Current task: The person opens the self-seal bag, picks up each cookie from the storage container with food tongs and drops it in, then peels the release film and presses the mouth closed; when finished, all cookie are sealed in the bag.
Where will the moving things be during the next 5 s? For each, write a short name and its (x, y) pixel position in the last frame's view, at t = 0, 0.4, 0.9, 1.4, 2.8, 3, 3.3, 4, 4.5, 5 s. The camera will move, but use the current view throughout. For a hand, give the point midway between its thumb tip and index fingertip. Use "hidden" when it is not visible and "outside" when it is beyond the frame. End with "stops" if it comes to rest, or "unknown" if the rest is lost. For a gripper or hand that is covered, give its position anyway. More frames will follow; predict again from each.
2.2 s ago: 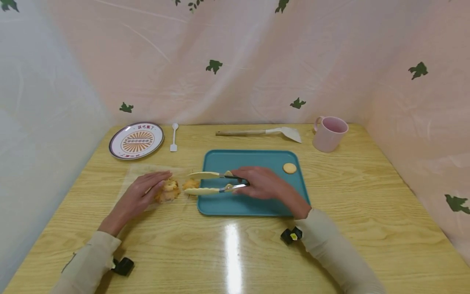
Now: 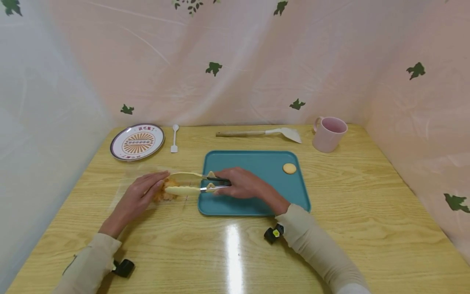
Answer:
yellow-tipped metal food tongs: (206, 183) (204, 184) (203, 185) (202, 185) (267, 176) (281, 175) (299, 175) (320, 176) stops
right hand: (214, 185) (211, 185) (211, 186) (210, 186) (271, 181) (285, 179) (303, 179) (327, 183) (327, 182) (328, 185)

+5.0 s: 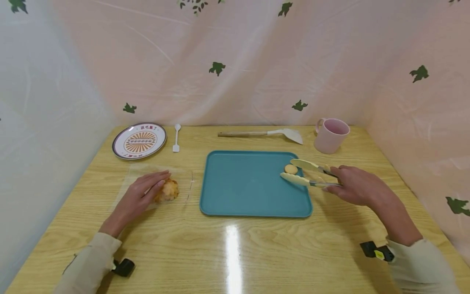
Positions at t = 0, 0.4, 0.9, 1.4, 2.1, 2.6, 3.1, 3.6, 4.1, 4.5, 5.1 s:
yellow-tipped metal food tongs: (322, 177) (318, 179) (320, 180) (319, 179) (303, 179) (286, 182) (265, 184) (246, 186) (229, 186) (220, 188) (218, 188)
round pale cookie: (291, 169) (287, 172) (287, 172) (285, 173) (269, 173) (250, 177) (229, 181) (211, 186) (194, 189) (186, 192) (183, 191)
right hand: (330, 187) (328, 189) (328, 191) (327, 189) (312, 183) (293, 184) (273, 186) (255, 187) (237, 187) (228, 188) (226, 189)

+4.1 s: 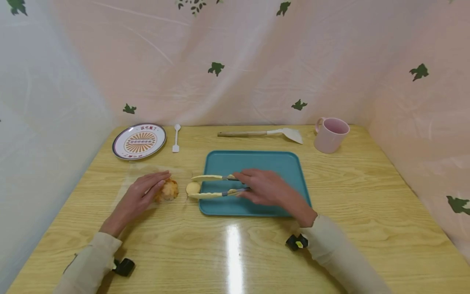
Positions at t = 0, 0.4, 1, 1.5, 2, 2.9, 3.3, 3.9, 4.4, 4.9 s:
yellow-tipped metal food tongs: (228, 186) (219, 188) (217, 188) (216, 187) (213, 185) (213, 190) (213, 188) (208, 187) stops
round pale cookie: (193, 189) (185, 192) (182, 191) (181, 190) (176, 187) (177, 190) (178, 189) (174, 186) stops
right hand: (236, 186) (227, 188) (225, 188) (226, 188) (223, 188) (222, 192) (222, 190) (218, 189) stops

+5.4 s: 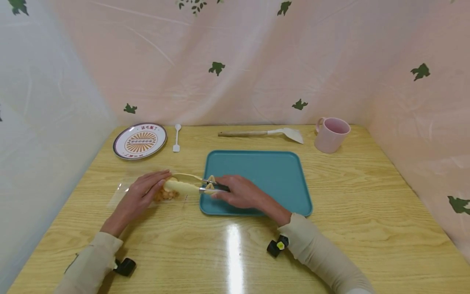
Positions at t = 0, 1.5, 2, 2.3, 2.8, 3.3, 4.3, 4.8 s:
yellow-tipped metal food tongs: (205, 186) (203, 188) (205, 188) (208, 187) (216, 184) (245, 176) (309, 177) (336, 181)
round pale cookie: (172, 181) (177, 195) stops
right hand: (214, 187) (211, 193) (214, 193) (216, 194) (225, 191) (252, 186) (315, 187) (340, 195)

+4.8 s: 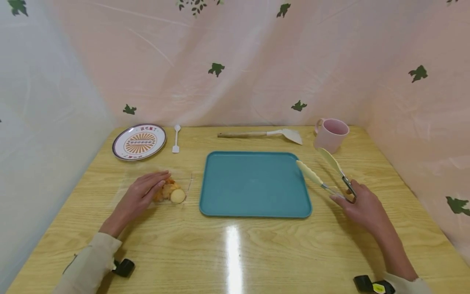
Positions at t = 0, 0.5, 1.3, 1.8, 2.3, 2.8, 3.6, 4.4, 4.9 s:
yellow-tipped metal food tongs: (336, 182) (349, 192) (353, 197) stops
right hand: (339, 196) (354, 196) (358, 203) (357, 204) (359, 203) (333, 189) (220, 205) (177, 207) (171, 206)

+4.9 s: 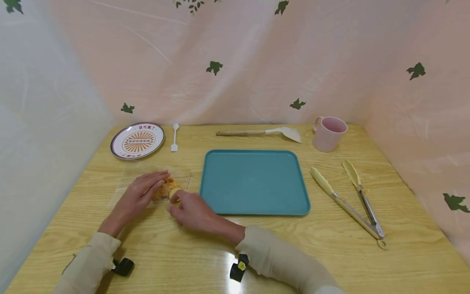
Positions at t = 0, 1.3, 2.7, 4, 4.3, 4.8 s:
round pale cookie: (175, 194) (175, 194) (175, 194) (179, 190) (177, 189) (172, 183)
left hand: (166, 180) (180, 163) (185, 167) (181, 163) (177, 161) (158, 153)
right hand: (170, 205) (171, 204) (170, 205) (170, 205) (170, 203) (178, 193)

